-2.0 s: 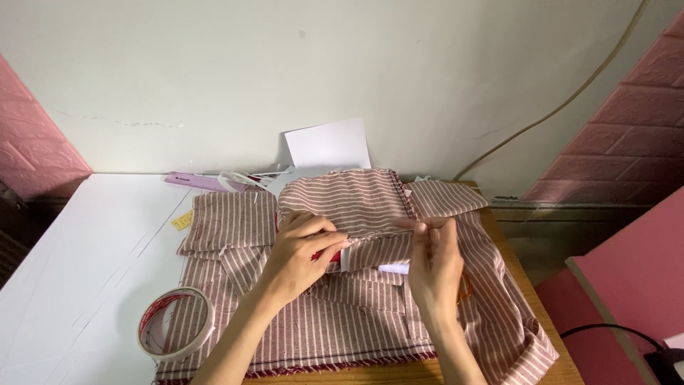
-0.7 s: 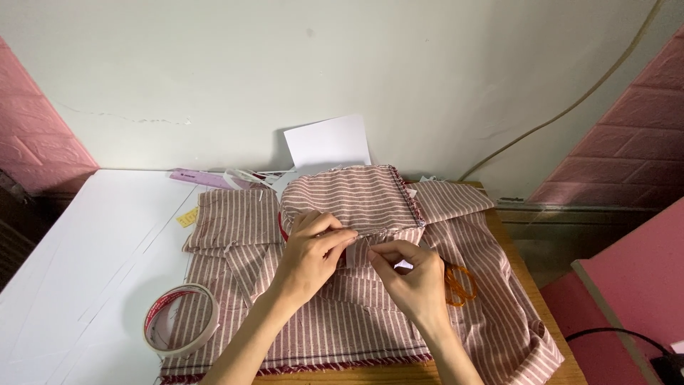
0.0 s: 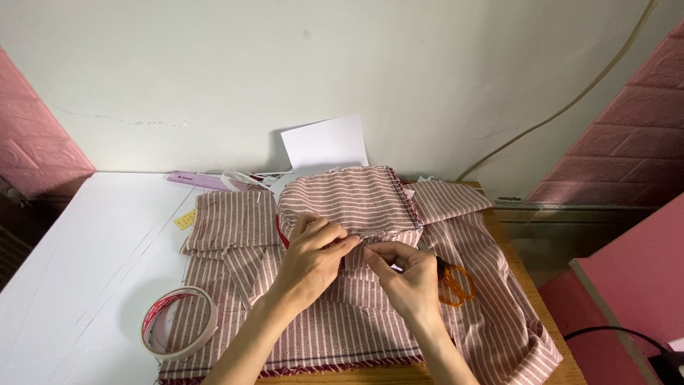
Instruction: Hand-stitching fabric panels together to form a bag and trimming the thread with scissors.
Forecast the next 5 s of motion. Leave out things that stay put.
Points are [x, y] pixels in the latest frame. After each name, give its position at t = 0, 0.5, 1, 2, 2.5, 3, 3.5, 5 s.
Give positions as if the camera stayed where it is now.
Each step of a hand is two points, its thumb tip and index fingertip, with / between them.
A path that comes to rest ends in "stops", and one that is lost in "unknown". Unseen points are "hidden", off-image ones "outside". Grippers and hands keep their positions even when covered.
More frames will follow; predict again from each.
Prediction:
right hand: [367, 256]/[367, 249] [370, 252]/[371, 243] [370, 250]/[374, 248] [406, 222]/[402, 226] [401, 235]/[392, 240] [398, 241]/[394, 226] [365, 254]/[365, 244] [364, 257]/[366, 241]

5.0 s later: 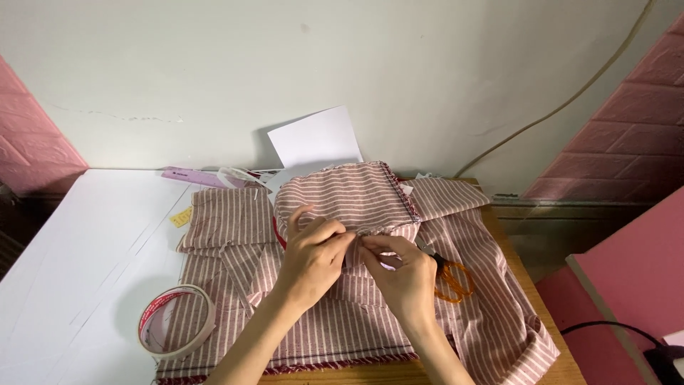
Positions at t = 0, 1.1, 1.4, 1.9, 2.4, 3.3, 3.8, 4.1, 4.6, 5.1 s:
left hand: [349, 240]/[354, 234] [344, 238]/[349, 229] [344, 237]/[346, 230] [346, 237]/[349, 229] [342, 241]/[350, 233] [345, 240]/[347, 230] [338, 244]/[346, 246] stops
right hand: [363, 253]/[365, 238] [368, 248]/[367, 239] [364, 248]/[365, 237] [367, 251]/[365, 241] [368, 253]/[365, 243] [363, 252]/[363, 251] [355, 233]/[359, 230] [362, 230]/[362, 230] [385, 214]/[378, 211] [392, 233]/[384, 236]

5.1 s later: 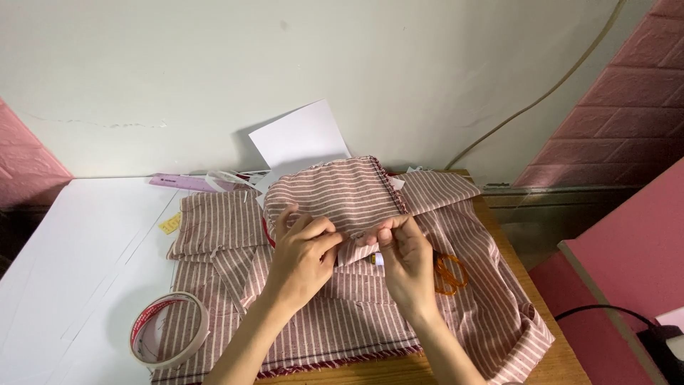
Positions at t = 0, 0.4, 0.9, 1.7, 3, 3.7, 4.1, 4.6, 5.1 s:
orange-handled scissors: [441, 267] [441, 267] [441, 267] [441, 267] [441, 267] [441, 267] [467, 281] [481, 289] [402, 311]
left hand: [334, 242]/[340, 243] [344, 249]/[343, 238] [348, 245]/[347, 236] [347, 249]/[352, 241] [337, 247]/[348, 249] [349, 257]/[350, 246] [351, 241]/[357, 236] [335, 221]/[336, 215] [341, 225]/[342, 219]
right hand: [382, 229]/[375, 232] [391, 226]/[388, 230] [363, 255]/[356, 249] [357, 257]/[354, 249] [367, 229]/[363, 230] [391, 232]/[392, 235] [389, 243]/[382, 221] [488, 307]/[486, 307] [441, 312]/[380, 304]

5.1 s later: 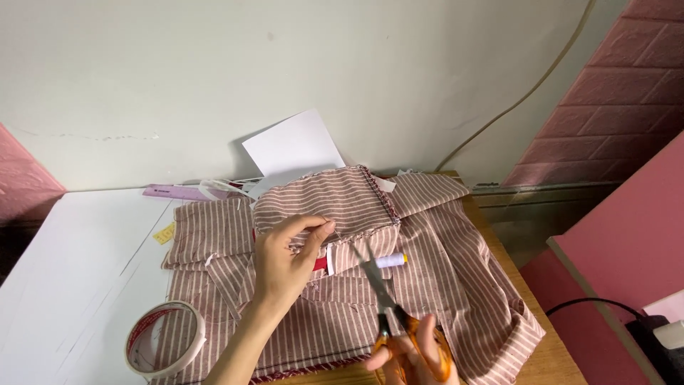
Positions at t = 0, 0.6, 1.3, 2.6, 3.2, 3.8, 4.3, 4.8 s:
striped fabric bag with red zipper: [326, 221] [326, 221] [326, 221] [326, 221] [326, 221] [326, 221] [326, 221] [329, 186]
orange-handled scissors: [391, 310] [386, 304] [439, 278] stops
white thread spool with yellow ends: [389, 261] [389, 261] [389, 261] [331, 231] [293, 244] [265, 264] [196, 248] [187, 258]
sewing needle: hidden hidden [394, 285] [371, 265] [309, 258] hidden hidden hidden
left hand: [330, 229]/[331, 223] [325, 225]/[324, 219] [388, 295]/[391, 292] [315, 232]/[317, 200] [285, 246]/[280, 217] [258, 265]/[253, 238] [216, 229]/[198, 231] [319, 265]/[262, 199]
right hand: [431, 310]/[372, 305] [418, 306]/[384, 322] [398, 301]/[397, 284] [383, 281]/[380, 270] [318, 285]/[321, 273] [333, 268]/[336, 248] [339, 270]/[333, 237] [378, 206]/[377, 201]

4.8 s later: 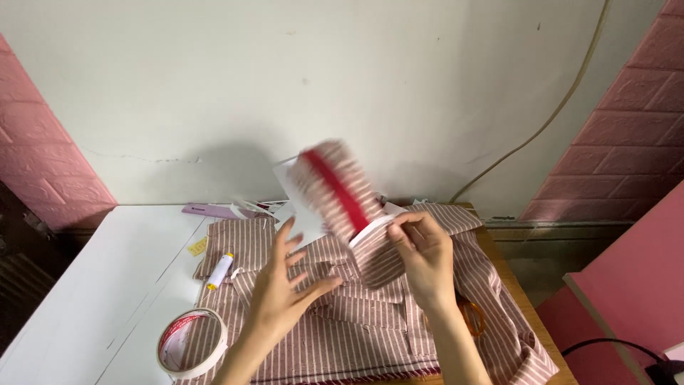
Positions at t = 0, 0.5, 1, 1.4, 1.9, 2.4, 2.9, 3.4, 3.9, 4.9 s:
striped fabric bag with red zipper: [349, 212] [345, 213] [357, 212] [344, 220] [357, 224] [346, 225] [351, 225] [347, 225] [351, 226] [357, 225]
orange-handled scissors: [466, 310] [466, 310] [466, 310] [466, 310] [446, 291] [484, 294] [421, 278] [417, 270] [409, 271] [405, 271]
left hand: [338, 281]/[291, 220] [323, 247]/[317, 233] [325, 254]/[317, 246] [338, 265]/[331, 247] [362, 280]/[355, 266] [351, 278]/[347, 264] [338, 277]/[351, 268] [341, 273]/[341, 268] [343, 273]/[343, 272] [337, 278]/[341, 259]
right hand: [393, 231]/[393, 227] [364, 238]/[361, 235] [380, 235]/[387, 236] [371, 258]/[371, 250] [459, 319]/[470, 323] [492, 322]/[498, 315] [442, 302]/[439, 272] [440, 293]/[435, 269] [437, 294]/[429, 267] [427, 288]/[432, 276]

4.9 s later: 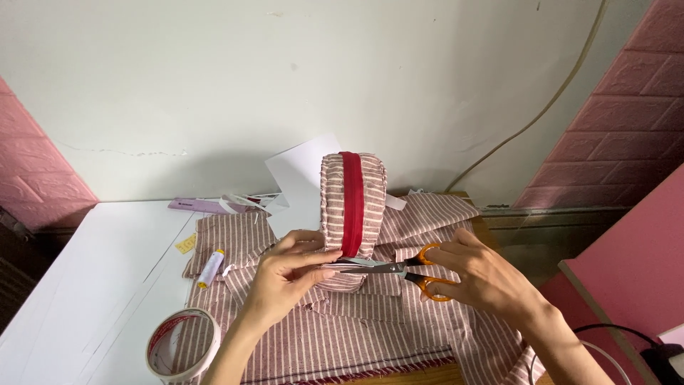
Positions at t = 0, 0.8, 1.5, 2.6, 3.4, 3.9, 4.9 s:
striped fabric bag with red zipper: [351, 219] [345, 219] [345, 218] [351, 219] [354, 219] [352, 219] [335, 220]
orange-handled scissors: [403, 268] [402, 266] [393, 263] [385, 268] [386, 266] [378, 268] [373, 276]
narrow white trimming strip: hidden hidden hidden hidden [348, 259] [348, 259] [331, 253]
left hand: [330, 275]/[334, 255] [319, 263]/[327, 247] [321, 262]/[329, 245] [315, 268]/[334, 247] [303, 274]/[336, 248] [310, 269]/[337, 250] [306, 263]/[311, 253]
right hand: [423, 282]/[428, 269] [427, 286]/[433, 273] [414, 285]/[414, 269] [408, 288]/[404, 272] [410, 283]/[396, 271] [401, 289]/[397, 272] [393, 300]/[375, 284]

